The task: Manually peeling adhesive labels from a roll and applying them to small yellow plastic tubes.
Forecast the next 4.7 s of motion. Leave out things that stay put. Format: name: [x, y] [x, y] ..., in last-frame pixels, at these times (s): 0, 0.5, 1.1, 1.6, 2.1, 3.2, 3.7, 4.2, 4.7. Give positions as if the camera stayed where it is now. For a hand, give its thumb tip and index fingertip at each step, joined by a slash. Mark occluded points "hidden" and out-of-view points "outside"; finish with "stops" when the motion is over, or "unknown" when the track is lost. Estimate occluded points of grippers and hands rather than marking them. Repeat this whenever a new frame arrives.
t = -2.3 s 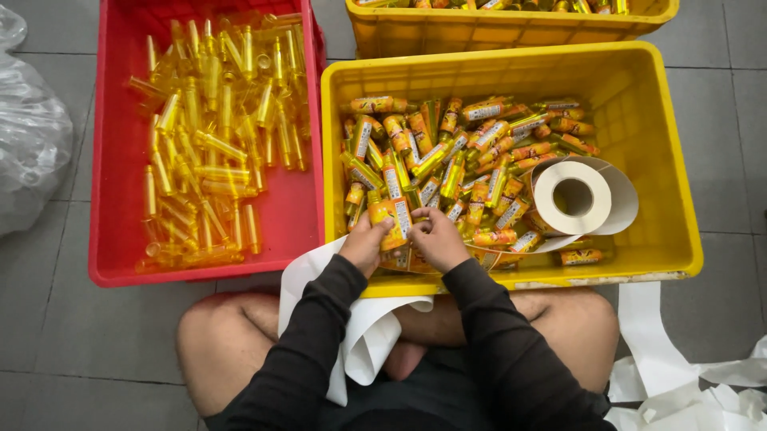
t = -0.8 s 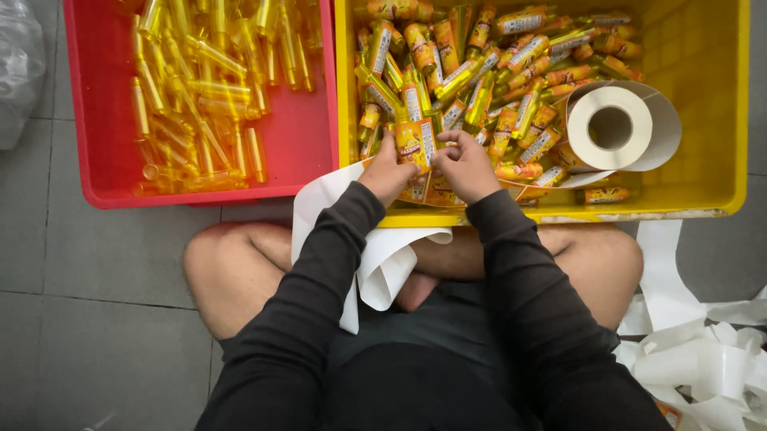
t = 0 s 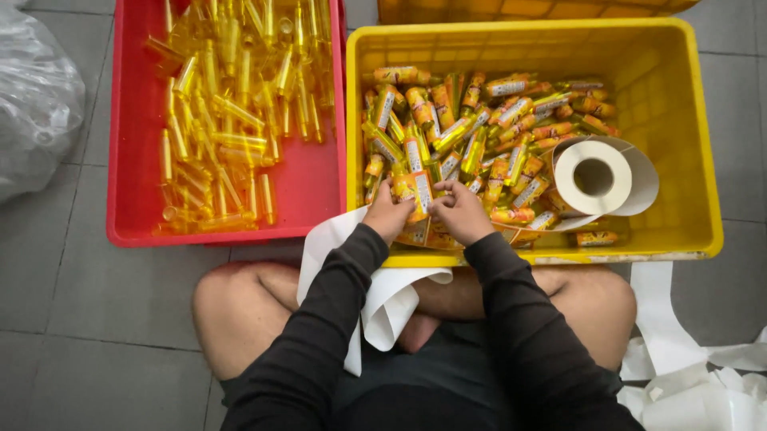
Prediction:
left hand: [420, 204]/[398, 179] [413, 201]/[401, 183] [407, 197]/[392, 183] [405, 185]/[395, 175] [409, 201]/[401, 184] [413, 211]/[399, 180] [413, 202]/[411, 189] [412, 194]/[410, 185] [413, 208]/[396, 179]

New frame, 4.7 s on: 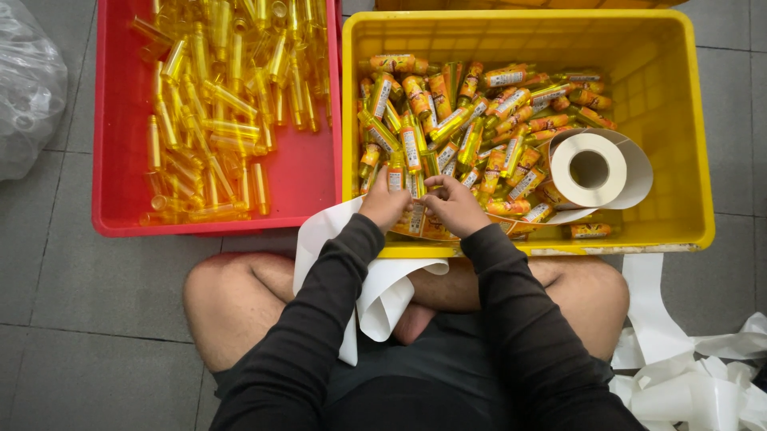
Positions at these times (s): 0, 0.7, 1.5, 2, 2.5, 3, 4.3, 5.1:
yellow tube with orange label: [395, 178] [392, 178] [390, 181] [395, 180] [393, 183] [396, 185] [478, 93] [478, 93]
label roll strip with white backing: [373, 268] [373, 268] [373, 268] [373, 268] [373, 268] [373, 268] [388, 265] [401, 252]
left hand: [407, 198]/[390, 170] [407, 185]/[395, 170] [409, 201]/[389, 171] [419, 195]/[392, 167] [400, 175]/[401, 166] [393, 165]/[398, 173] [402, 188]/[397, 159] [419, 203]/[421, 172]
right hand: [427, 200]/[425, 186] [428, 203]/[424, 187] [427, 204]/[424, 189] [427, 203]/[425, 188] [426, 203]/[425, 189] [428, 205]/[426, 190] [443, 200]/[435, 188] [427, 208]/[432, 177]

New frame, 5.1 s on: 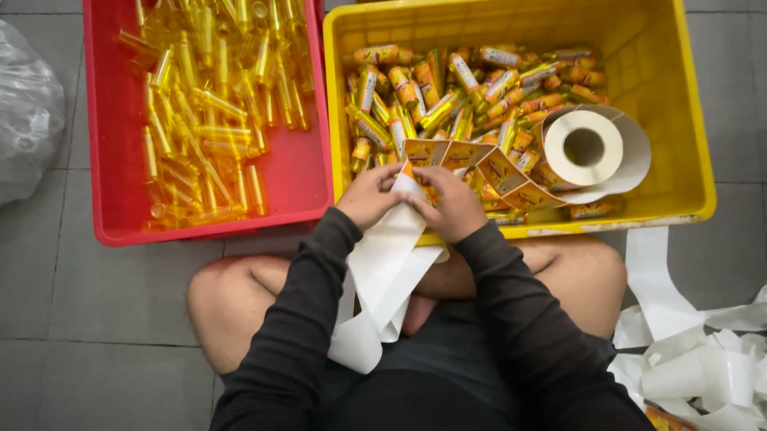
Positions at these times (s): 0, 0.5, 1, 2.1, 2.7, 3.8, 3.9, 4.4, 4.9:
label roll strip with white backing: [389, 245] [389, 248] [386, 246] [389, 239] [394, 218] [363, 264] stops
orange adhesive label: hidden hidden hidden hidden [487, 176] [302, 174] [363, 145] [376, 153] [366, 176]
clear yellow plastic tube: [255, 190] [255, 190] [255, 190] [255, 190] [255, 190] [255, 190] [254, 188] [249, 177] [239, 178]
left hand: [405, 196]/[407, 164] [401, 205]/[407, 186] [396, 213]/[410, 183] [389, 216]/[413, 185] [387, 213]/[402, 170] [207, 207]/[202, 188] [189, 162]/[181, 141] [245, 194]/[253, 186] [229, 181]/[243, 183]
right hand: [411, 201]/[414, 169] [408, 204]/[407, 183] [427, 186]/[415, 182] [420, 190]/[415, 195] [490, 160]/[479, 153] [286, 202]/[293, 191] [370, 155]/[365, 150] [376, 179]/[369, 144] [377, 199]/[369, 173]

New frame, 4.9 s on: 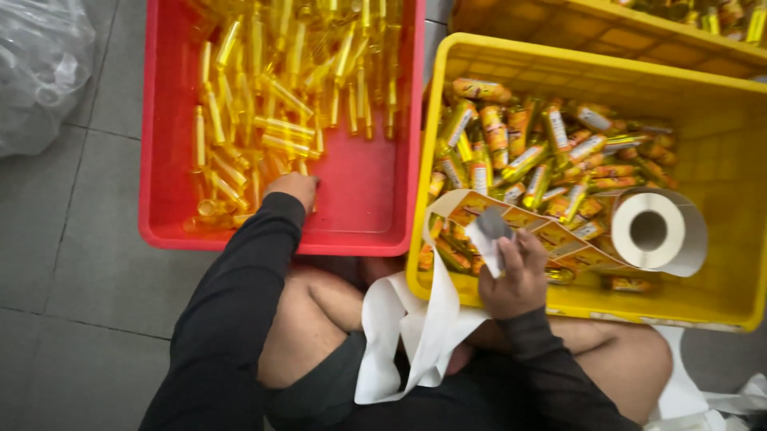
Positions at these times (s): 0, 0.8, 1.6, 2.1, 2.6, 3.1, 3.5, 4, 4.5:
orange adhesive label: [490, 237] [513, 251] [529, 220] [523, 217] [518, 225] [502, 227] [500, 226] stops
clear yellow plastic tube: [304, 177] [425, 172] [459, 198] [462, 205] [463, 203] [466, 204] [469, 202] [464, 198] [461, 199]
left hand: [304, 187]/[313, 187] [454, 197]/[441, 171] [466, 220]/[471, 188] [471, 216]/[477, 194] [473, 207]/[477, 189] [480, 208]/[475, 176] [489, 228]/[475, 181] [481, 228]/[472, 179] [475, 225]/[468, 177]
right hand: [492, 260]/[503, 241] [516, 270]/[527, 250] [536, 224]/[529, 217] [532, 219]/[527, 217] [518, 223]/[518, 231] [503, 227]/[505, 230] stops

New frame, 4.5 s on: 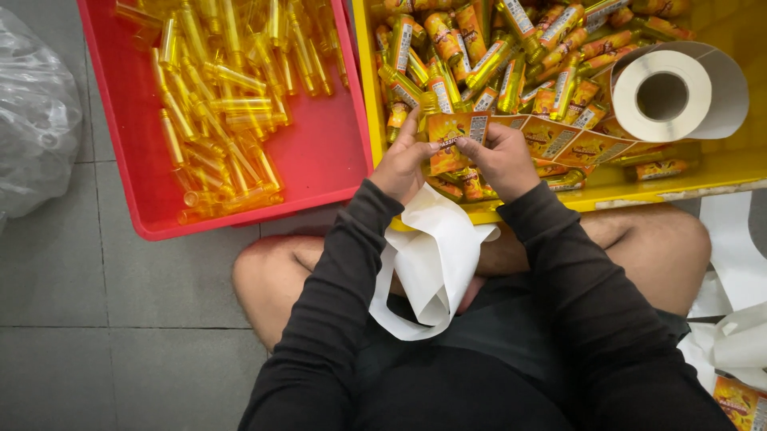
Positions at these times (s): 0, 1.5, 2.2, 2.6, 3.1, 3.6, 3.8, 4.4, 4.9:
orange adhesive label: [457, 141] [449, 141] [451, 143] [444, 145] [445, 142] [443, 134] stops
left hand: [436, 147]/[423, 100] [448, 164]/[434, 107] [446, 140]/[443, 122] [408, 113]/[436, 120] [414, 114]/[439, 114] [433, 139]/[430, 110] [414, 117]/[428, 109] [436, 142]/[429, 109] [421, 127]/[427, 111]
right hand: [458, 141]/[461, 146] [466, 130]/[462, 148] [468, 126]/[463, 145] [471, 125]/[465, 138] [468, 125]/[462, 135] [470, 126]/[462, 134] [472, 122]/[464, 132] [470, 128]/[463, 138] [466, 127]/[460, 137]

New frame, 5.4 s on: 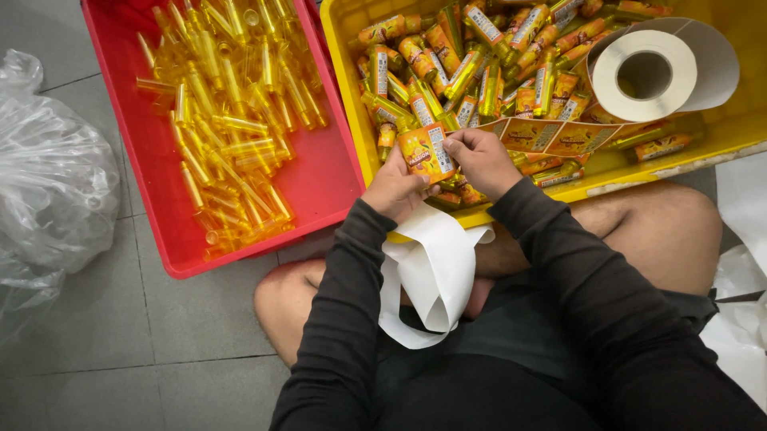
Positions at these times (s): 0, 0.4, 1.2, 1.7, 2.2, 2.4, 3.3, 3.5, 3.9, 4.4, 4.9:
left hand: [433, 181]/[418, 133] [414, 150]/[415, 136] [435, 171]/[423, 135] [441, 185]/[422, 136] [438, 175]/[423, 136] [427, 157]/[422, 137] [438, 176]/[422, 138] [428, 155]/[420, 135] [435, 163]/[422, 137] [438, 174]/[424, 139] [437, 164]/[424, 139]

